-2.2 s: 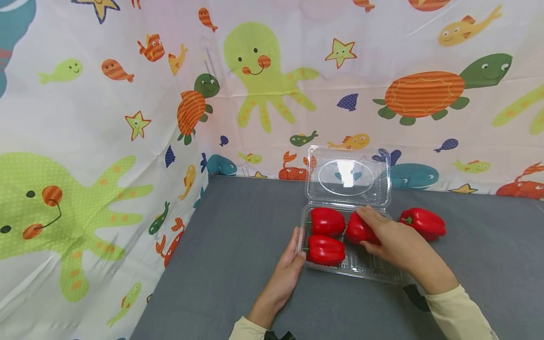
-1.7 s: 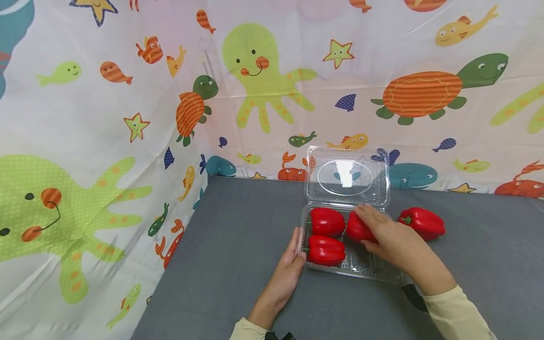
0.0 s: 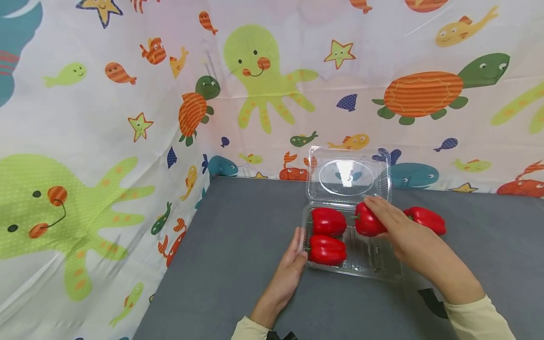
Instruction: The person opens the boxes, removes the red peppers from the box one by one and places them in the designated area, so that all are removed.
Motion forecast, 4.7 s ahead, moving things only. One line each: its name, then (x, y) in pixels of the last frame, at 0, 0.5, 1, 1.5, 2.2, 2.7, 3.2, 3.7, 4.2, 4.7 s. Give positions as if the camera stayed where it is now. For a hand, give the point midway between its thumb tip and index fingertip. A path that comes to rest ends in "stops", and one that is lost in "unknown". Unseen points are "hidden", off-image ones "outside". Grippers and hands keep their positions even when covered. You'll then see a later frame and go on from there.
red bell pepper: (373, 219) (385, 218) (399, 216) (418, 215) (437, 211) (446, 211) (464, 215) (477, 220) (485, 223) (487, 232)
right hand: (374, 224) (384, 221) (399, 218) (419, 215) (435, 212) (447, 211) (463, 214) (476, 218) (481, 219) (483, 227)

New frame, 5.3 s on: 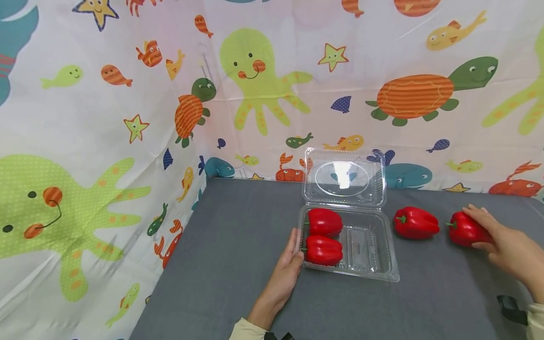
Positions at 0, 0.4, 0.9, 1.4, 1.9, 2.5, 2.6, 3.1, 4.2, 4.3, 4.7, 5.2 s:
right hand: (468, 225) (467, 224) (468, 226) (461, 222) (415, 221) (354, 238) (347, 239) (330, 246) (319, 248) stops

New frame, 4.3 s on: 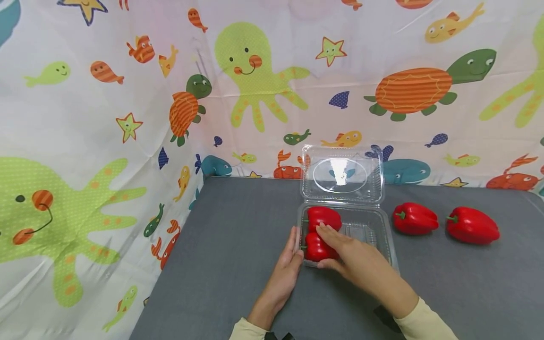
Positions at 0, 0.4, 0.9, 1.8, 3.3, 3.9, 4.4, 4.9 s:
right hand: (319, 246) (318, 246) (320, 245) (320, 247) (325, 243) (326, 243) (328, 243) (331, 243)

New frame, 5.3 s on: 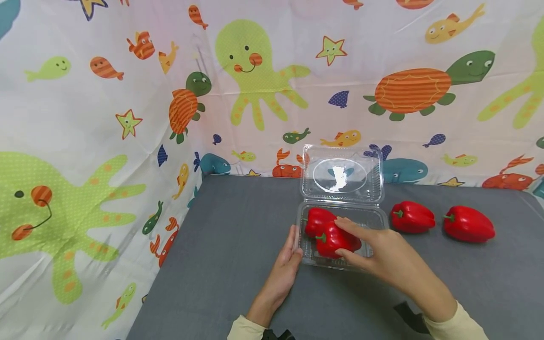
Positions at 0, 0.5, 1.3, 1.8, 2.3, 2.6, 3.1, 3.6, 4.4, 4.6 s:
red bell pepper: (337, 239) (359, 234) (395, 230) (408, 234) (418, 239) (424, 241) (427, 246) (425, 249) stops
right hand: (339, 239) (362, 235) (399, 231) (412, 235) (423, 241) (429, 242) (431, 247) (428, 249) stops

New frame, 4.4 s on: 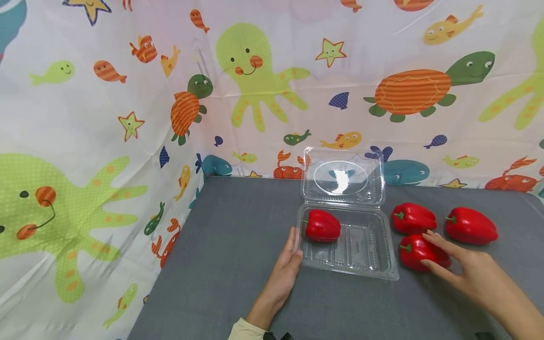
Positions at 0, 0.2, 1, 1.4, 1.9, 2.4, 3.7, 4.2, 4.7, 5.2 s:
right hand: (426, 251) (427, 251) (399, 236) (369, 230) (338, 232) (329, 229) (319, 224) (321, 223) (322, 224) (327, 224)

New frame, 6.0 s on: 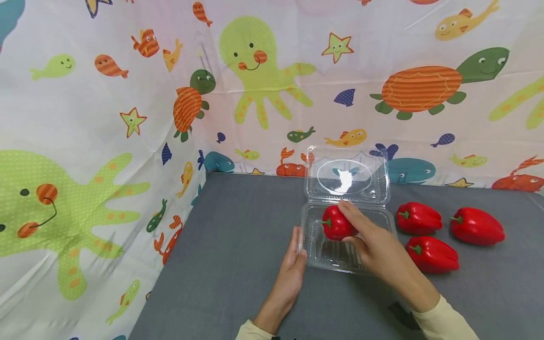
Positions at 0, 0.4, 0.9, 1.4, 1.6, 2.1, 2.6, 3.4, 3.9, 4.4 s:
red bell pepper: (340, 223) (349, 222) (365, 221) (380, 221) (387, 222) (399, 225) (410, 225) (443, 227) (459, 228) (471, 234)
right hand: (344, 223) (354, 224) (368, 225) (384, 227) (390, 227) (402, 229) (414, 230) (450, 231) (465, 229) (478, 232)

